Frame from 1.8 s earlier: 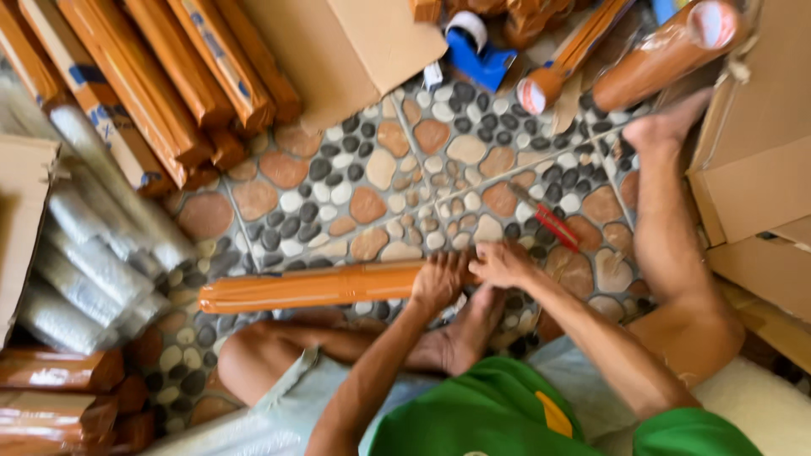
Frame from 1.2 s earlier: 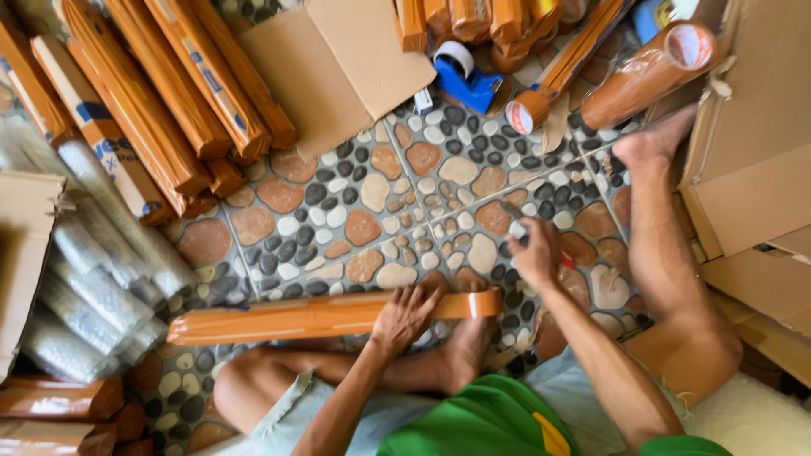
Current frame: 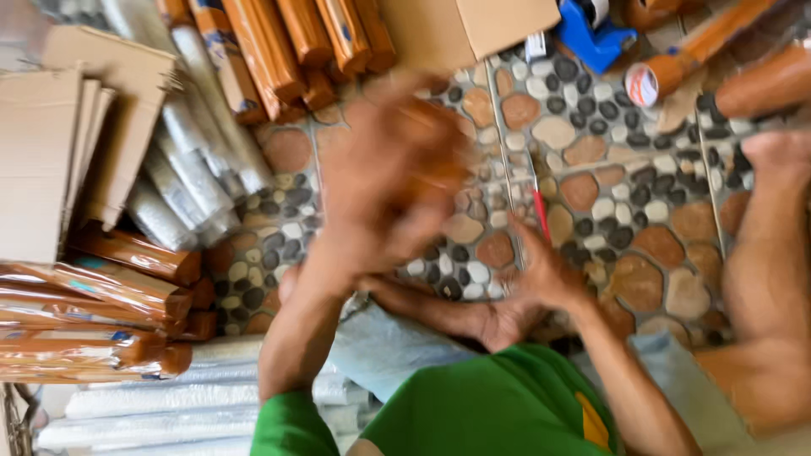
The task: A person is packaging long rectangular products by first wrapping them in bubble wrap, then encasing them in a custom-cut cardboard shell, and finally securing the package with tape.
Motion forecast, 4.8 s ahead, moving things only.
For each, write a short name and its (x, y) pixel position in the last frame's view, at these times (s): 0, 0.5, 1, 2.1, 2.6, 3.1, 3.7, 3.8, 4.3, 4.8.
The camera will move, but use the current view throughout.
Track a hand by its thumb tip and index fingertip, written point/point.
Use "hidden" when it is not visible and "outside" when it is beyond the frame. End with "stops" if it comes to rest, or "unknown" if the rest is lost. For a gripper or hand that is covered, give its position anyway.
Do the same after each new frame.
long orange-taped package: (412, 165) (428, 332) (376, 334) (83, 388) stops
roll of orange packing tape: (557, 284) (557, 284) (557, 284) (553, 280) (571, 240) (611, 238) (665, 234) stops
cardboard sheet with blue print: (28, 165) (28, 165) (28, 165) (28, 165) (28, 165) outside (360, 288) (405, 284) (490, 203) (494, 188)
left hand: (444, 189)/(438, 163) (305, 250)/(306, 266) (179, 372)/(178, 371) (115, 321)/(62, 357) (67, 257)/(66, 277) (66, 249)/(74, 258) (524, 342)/(533, 326) (534, 408)/(537, 358) (412, 290)/(428, 262) (424, 269)/(428, 252)
right hand: (494, 280)/(511, 220) (524, 404)/(526, 351) (467, 367)/(456, 313) (536, 257)/(561, 240) (534, 222)/(569, 224) (529, 162)/(543, 160) (473, 241)/(467, 227) (512, 246)/(509, 226) (531, 283)/(545, 237) (529, 278)/(505, 259)

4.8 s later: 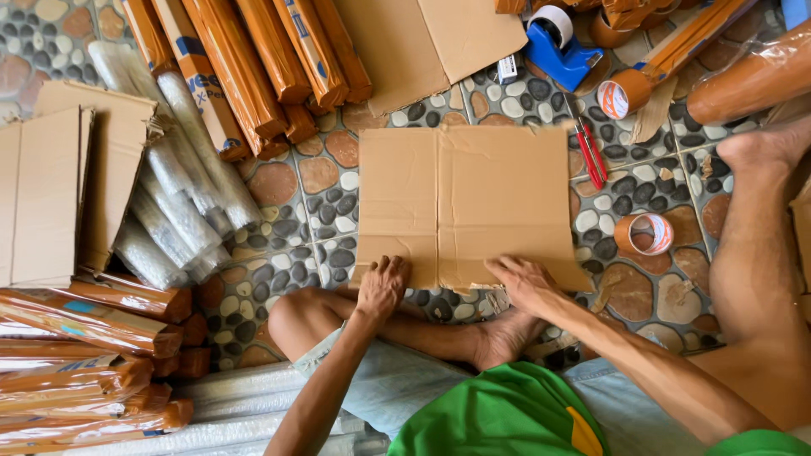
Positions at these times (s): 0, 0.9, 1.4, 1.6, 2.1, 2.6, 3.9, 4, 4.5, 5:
cardboard sheet with blue print: (465, 206) (450, 248) (436, 244) (441, 224) (457, 212) (455, 215) (445, 215) (446, 212) (451, 203) (448, 201)
long bubble-wrapped product: hidden hidden hidden hidden (128, 256) (145, 253) outside outside (455, 227) (455, 264)
left hand: (407, 288)/(411, 270) (445, 314)/(449, 261) (427, 298)/(431, 285) (385, 285)/(384, 283) (204, 260)/(193, 268) (170, 256)/(170, 278) (176, 418)/(173, 413) outside (391, 258)/(414, 221) (428, 276)/(427, 263)
right hand: (513, 289)/(488, 272) (487, 301)/(495, 258) (506, 304)/(504, 287) (512, 290)/(514, 275) (504, 291)/(502, 271) (510, 292)/(509, 275) (487, 296)/(485, 277) (490, 293)/(487, 276) (491, 293)/(488, 279) (483, 285)/(497, 276)

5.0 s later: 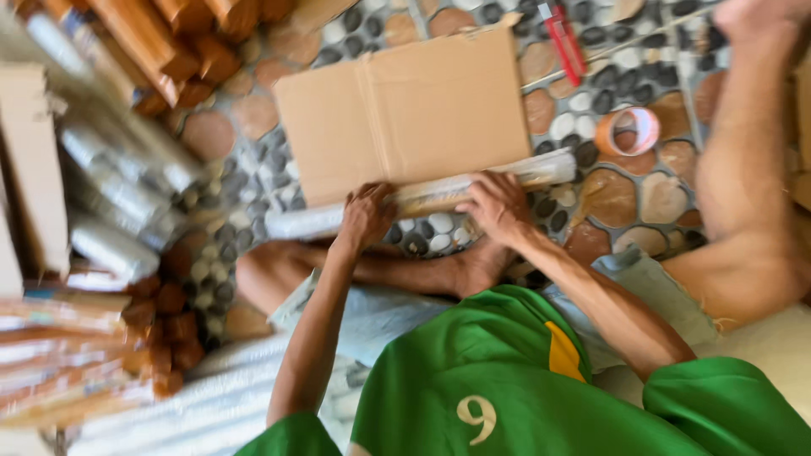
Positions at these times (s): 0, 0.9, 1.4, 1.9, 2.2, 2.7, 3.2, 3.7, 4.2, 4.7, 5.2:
cardboard sheet with blue print: (405, 127) (413, 129) (410, 160) (408, 150) (408, 151) (407, 133) (403, 129) (398, 141) (364, 88) (354, 99) (439, 80)
long bubble-wrapped product: (424, 196) (421, 178) (414, 201) (412, 183) (408, 174) (407, 141) (397, 126) (394, 139) (361, 92) (353, 104) (439, 80)
left hand: (399, 212)/(398, 198) (421, 167)/(399, 155) (416, 230)/(399, 195) (427, 217)/(401, 173) (430, 202)/(405, 168) (432, 164)/(397, 121) (422, 137)/(393, 116) (410, 179)/(394, 122) (396, 82)/(387, 102) (382, 102)/(381, 122) (451, 138)/(409, 102)
right hand: (458, 214)/(471, 204) (449, 196)/(449, 157) (448, 223)/(447, 179) (442, 206)/(447, 166) (434, 187)/(448, 152) (419, 129)/(436, 92) (429, 169)/(439, 107) (428, 170)/(434, 128) (396, 237)/(432, 196) (396, 249)/(422, 217) (468, 193)/(489, 169)

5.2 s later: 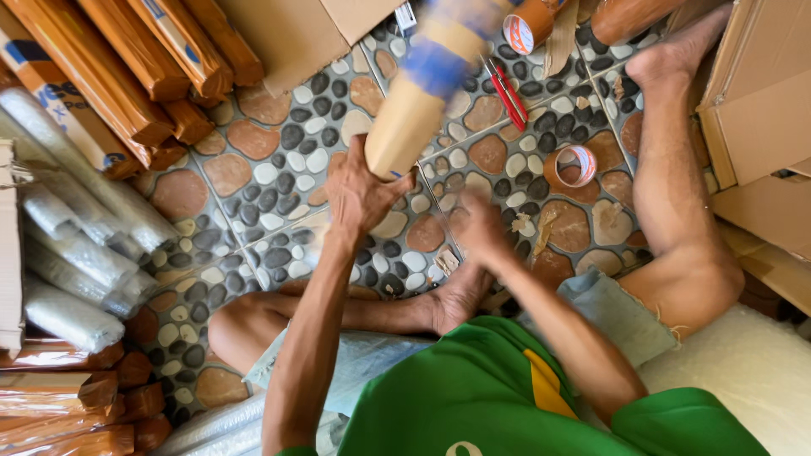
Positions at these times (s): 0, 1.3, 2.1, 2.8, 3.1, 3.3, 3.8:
roll of orange packing tape: (570, 167) (423, 229) (421, 227) (421, 227) (421, 227) (426, 229) (430, 218)
cardboard sheet with blue print: (399, 133) (391, 199) (386, 201) (386, 199) (385, 199) (389, 203) (395, 200)
long bubble-wrapped product: (399, 133) (388, 201) (381, 203) (381, 202) (381, 202) (385, 204) (395, 200)
left hand: (416, 182)/(375, 153) (420, 222)/(380, 187) (392, 210)/(379, 188) (392, 209)/(379, 186) (394, 210)/(380, 188) (422, 223)/(380, 189) (421, 229)/(381, 189)
right hand: (437, 230)/(454, 206) (430, 235)/(419, 211) (433, 229)/(426, 201) (431, 246)/(424, 228) (457, 288)/(456, 288) (419, 221)/(425, 214) (383, 181)/(385, 171)

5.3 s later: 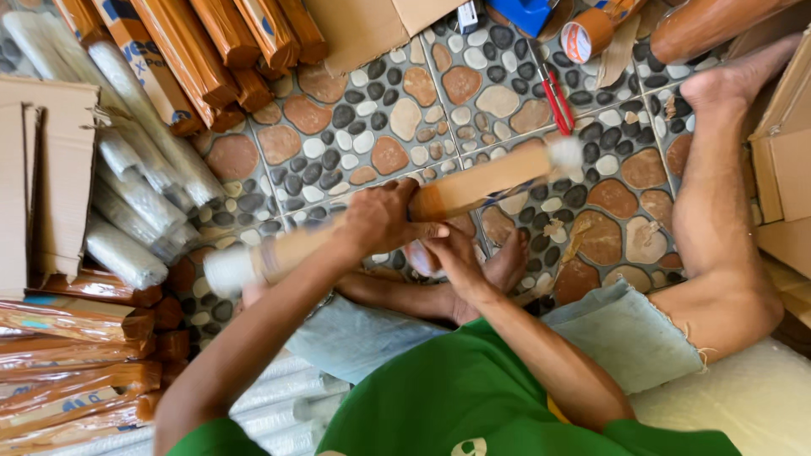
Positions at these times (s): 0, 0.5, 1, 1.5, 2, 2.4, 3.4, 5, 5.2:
roll of orange packing tape: (428, 253) (456, 238) (500, 205) (615, 199) (409, 185) (444, 195) (371, 152) (541, 115) (390, 178)
cardboard sheet with blue print: (403, 212) (378, 214) (377, 213) (472, 179) (252, 174) (299, 186) (362, 163) (406, 168) (326, 152)
long bubble-wrapped product: (399, 213) (373, 215) (374, 214) (472, 179) hidden hidden (362, 163) hidden hidden
left hand: (437, 232)/(418, 199) (402, 221)/(394, 206) (452, 233)/(440, 198) (529, 208)/(526, 116) (77, 150)/(108, 136) (146, 159)/(121, 154) (297, 116)/(258, 35) (435, 100)/(385, 74) (176, 87)/(179, 52)
right hand: (422, 230)/(427, 250) (456, 269)/(460, 258) (492, 220)/(513, 226) (606, 221)/(571, 193) (409, 214)/(430, 205) (439, 209)/(466, 213) (371, 109)/(421, 141) (608, 156)/(588, 89) (375, 200)/(371, 188)

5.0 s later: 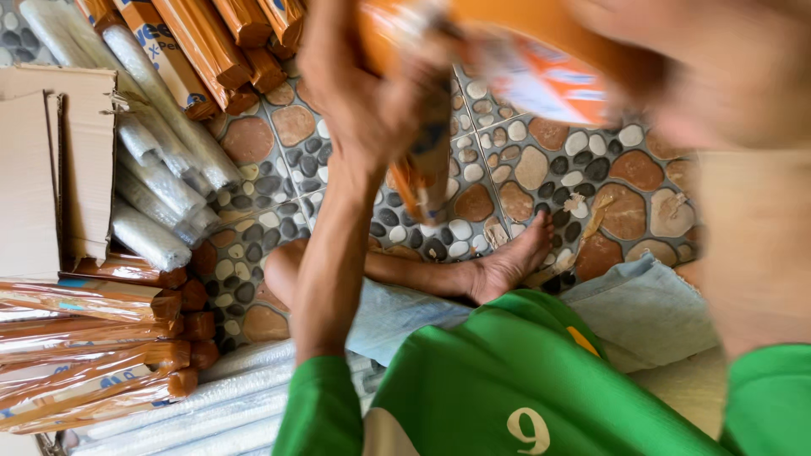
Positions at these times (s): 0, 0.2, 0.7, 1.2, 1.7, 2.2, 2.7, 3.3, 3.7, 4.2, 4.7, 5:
roll of orange packing tape: (558, 70) (402, 132) (484, 199) (664, 180) (478, 192) (477, 202) (540, 201) (530, 217) stops
red utility knife: (569, 60) (569, 60) (569, 60) (569, 60) (569, 60) (569, 60) (569, 60) (563, 48) (558, 183) (512, 174) (505, 152) (505, 152)
cardboard sheet with blue print: (418, 127) (336, 124) (337, 184) (395, 163) (318, 169) (341, 181) (380, 191) (342, 211) (345, 208) (341, 210) (326, 206) (373, 311)
left hand: (447, 48)/(394, 28) (184, 57)/(187, 21) (179, 155)/(196, 168) (504, 204)/(501, 116) (154, 148)/(191, 133) (295, 172)/(267, 156) (494, 222)/(521, 178) (456, 235)/(473, 219) (462, 236)/(478, 216) (454, 227)/(458, 206) (132, 161)/(108, 143) (200, 309)/(210, 309)
right hand: (628, 116)/(606, 45) (387, 161)/(382, 153) (469, 209)/(500, 214) (634, 202)/(640, 173) (463, 217)/(493, 207) (467, 212)/(491, 216) (505, 204)/(532, 217) (547, 81)/(581, 44) (574, 205)/(571, 165) (517, 206)/(502, 169) (490, 286)/(498, 248) (508, 339)/(497, 289)

